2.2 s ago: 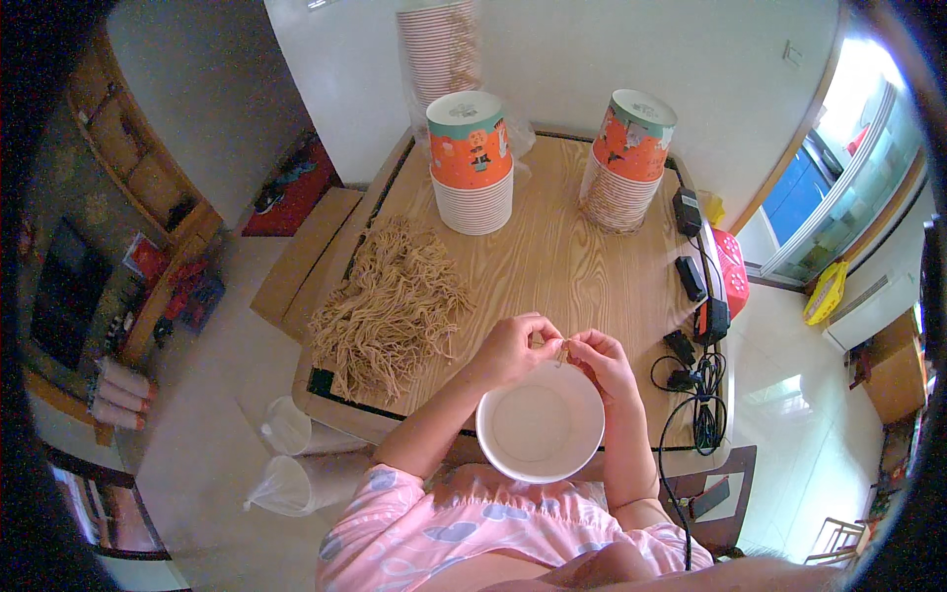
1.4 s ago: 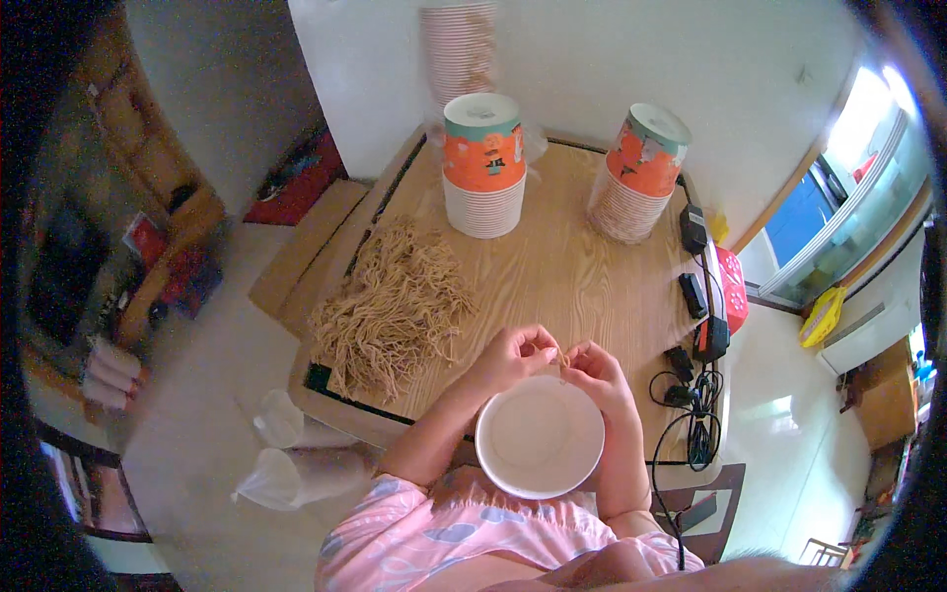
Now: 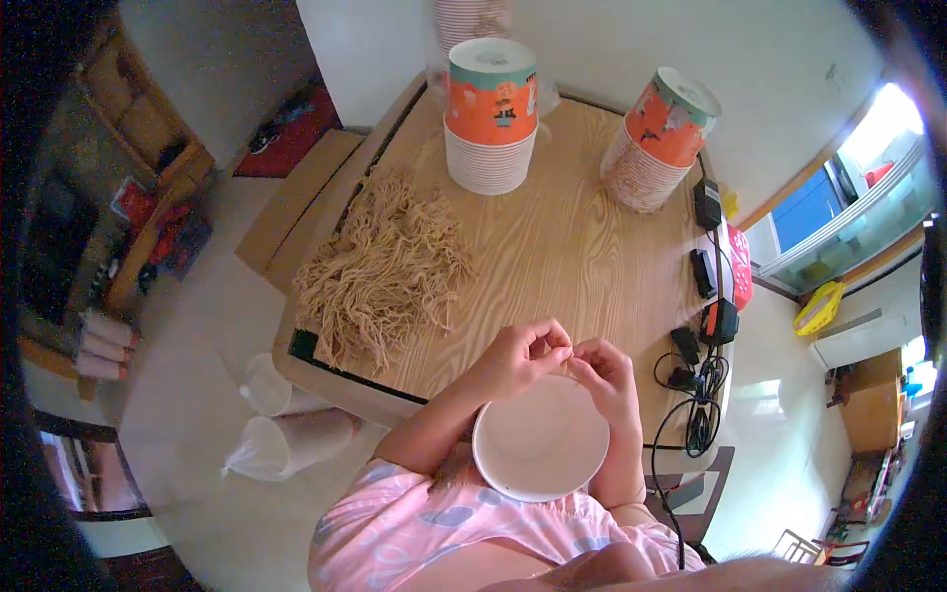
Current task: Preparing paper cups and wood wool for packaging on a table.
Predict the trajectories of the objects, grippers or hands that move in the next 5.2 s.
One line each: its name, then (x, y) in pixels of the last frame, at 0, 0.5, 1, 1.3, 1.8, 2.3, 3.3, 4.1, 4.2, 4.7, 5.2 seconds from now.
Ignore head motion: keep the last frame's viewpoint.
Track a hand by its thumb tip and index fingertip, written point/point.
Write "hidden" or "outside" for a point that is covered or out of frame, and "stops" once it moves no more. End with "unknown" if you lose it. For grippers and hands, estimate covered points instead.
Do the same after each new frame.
orange paper bucket with white inside: (540, 437) (541, 437) (540, 436) (540, 436) (544, 428) (540, 434) (538, 432) (543, 420) stops
piece of tan twine: (570, 361) (572, 364) (569, 361) (572, 360) (572, 351) (575, 363) (573, 355) (560, 338) (560, 336) (564, 329) (569, 327)
right hand: (571, 362)/(570, 360) (569, 363)/(573, 360) (569, 363)/(576, 357) (572, 361)/(576, 364) (578, 346)/(574, 349) (580, 357)/(580, 362) (575, 346)/(574, 348) (580, 337)/(576, 337) (579, 341)/(575, 340) (577, 332)/(559, 343) (572, 316)/(567, 325)

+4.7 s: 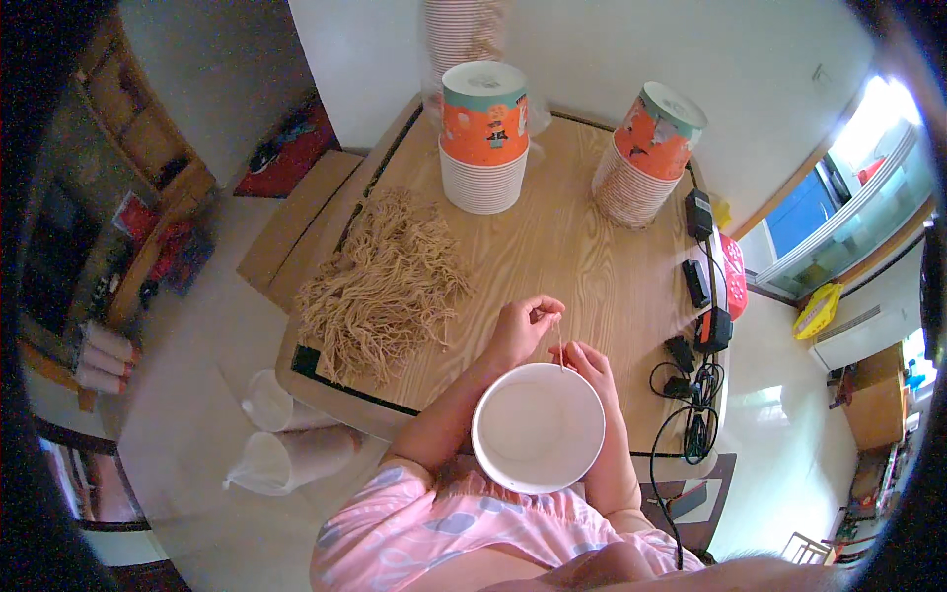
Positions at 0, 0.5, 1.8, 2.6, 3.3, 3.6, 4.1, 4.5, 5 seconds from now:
orange paper bucket with white inside: (539, 428) (538, 426) (526, 449) (538, 454) (539, 454) (539, 454) (538, 440) (529, 450) (519, 441)
piece of tan twine: (559, 342) (563, 340) (557, 379) (561, 404) (559, 403) (562, 407) (558, 413) (542, 435) (533, 423)
left hand: (557, 317)/(560, 311) (556, 315)/(558, 306) (556, 356)/(555, 358) (556, 376)/(554, 373) (558, 376)/(556, 373) (557, 381)/(555, 378) (543, 386)/(543, 382) (545, 419)/(552, 398) (534, 413)/(531, 404)
right hand: (572, 344)/(555, 356) (567, 329)/(562, 338) (569, 377)/(564, 381) (574, 384)/(566, 387) (561, 393)/(557, 398) (563, 396)/(565, 397) (560, 430)/(568, 428) (562, 423)/(564, 419) (554, 429)/(549, 423)

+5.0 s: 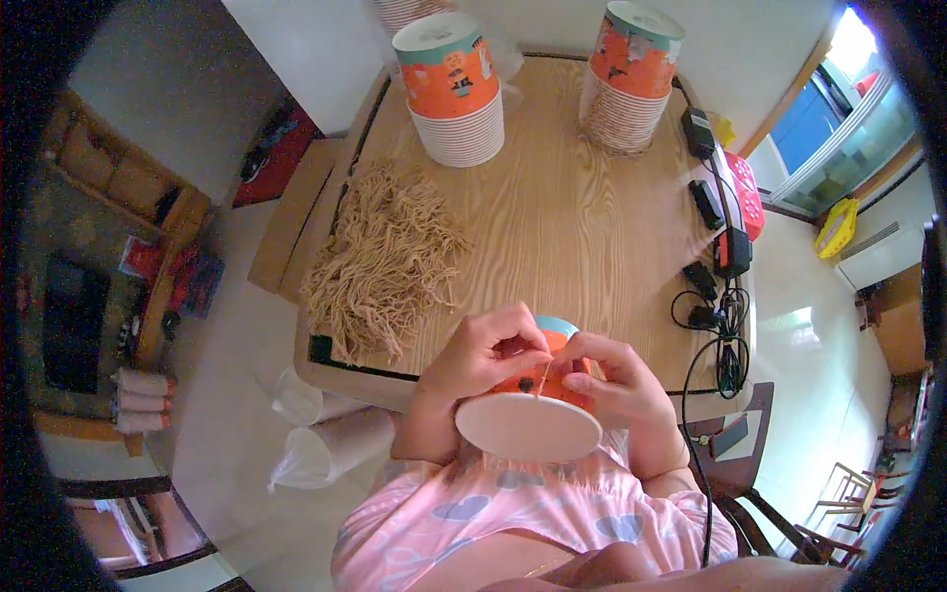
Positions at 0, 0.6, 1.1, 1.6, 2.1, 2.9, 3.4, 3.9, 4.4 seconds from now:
piece of tan twine: (545, 376) (556, 374) (570, 378) (567, 382) stops
right hand: (568, 379)/(562, 373) (571, 379)/(573, 375) (569, 378)/(574, 376) (570, 381)/(571, 374) (571, 382)/(568, 371) (573, 408)/(572, 380) stops

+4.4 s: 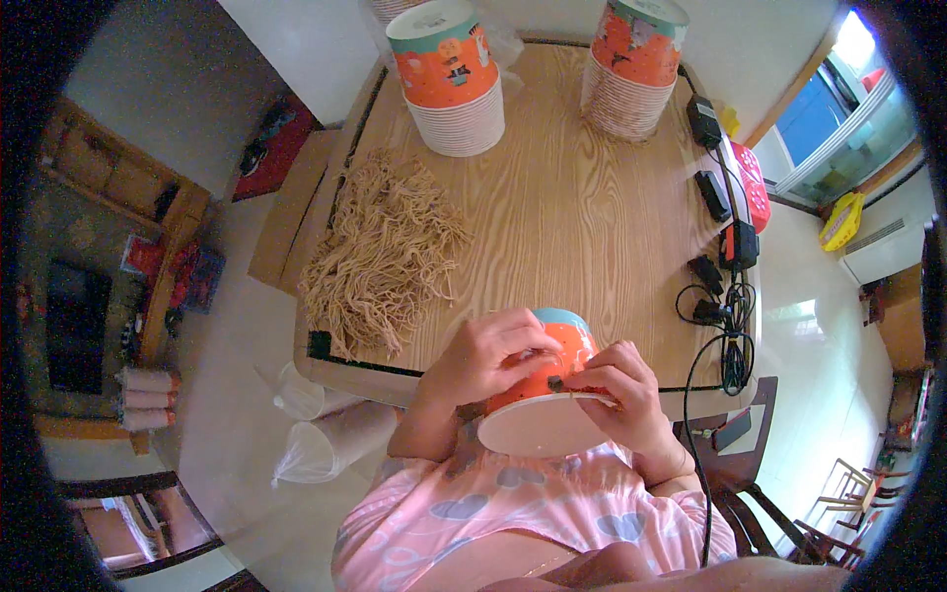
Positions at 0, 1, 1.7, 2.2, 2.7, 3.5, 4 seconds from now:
left hand: (548, 360)/(553, 347) (552, 361)/(557, 352) (550, 352)/(549, 345) (549, 343)/(548, 338) (552, 375)/(571, 352) (556, 358)/(556, 349) (558, 364)/(558, 355)

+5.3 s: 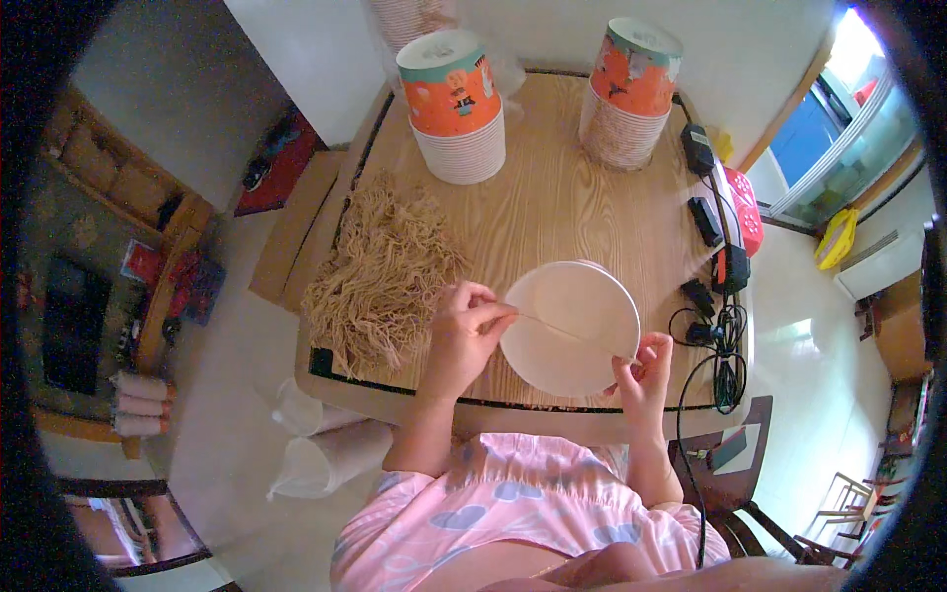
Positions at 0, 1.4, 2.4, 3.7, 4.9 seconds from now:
orange paper bucket with white inside: (570, 329) (601, 385) stops
piece of tan twine: (565, 333) (600, 370) (580, 387) (523, 362) (588, 386)
left hand: (511, 318)/(510, 309) (585, 379)/(592, 370) (567, 390)/(567, 382) (418, 348)/(416, 342) (580, 385)/(570, 383)
right hand: (616, 355)/(641, 341) (583, 377)/(598, 369) (587, 391)/(587, 380) (629, 384)/(634, 383) (586, 393)/(590, 389)

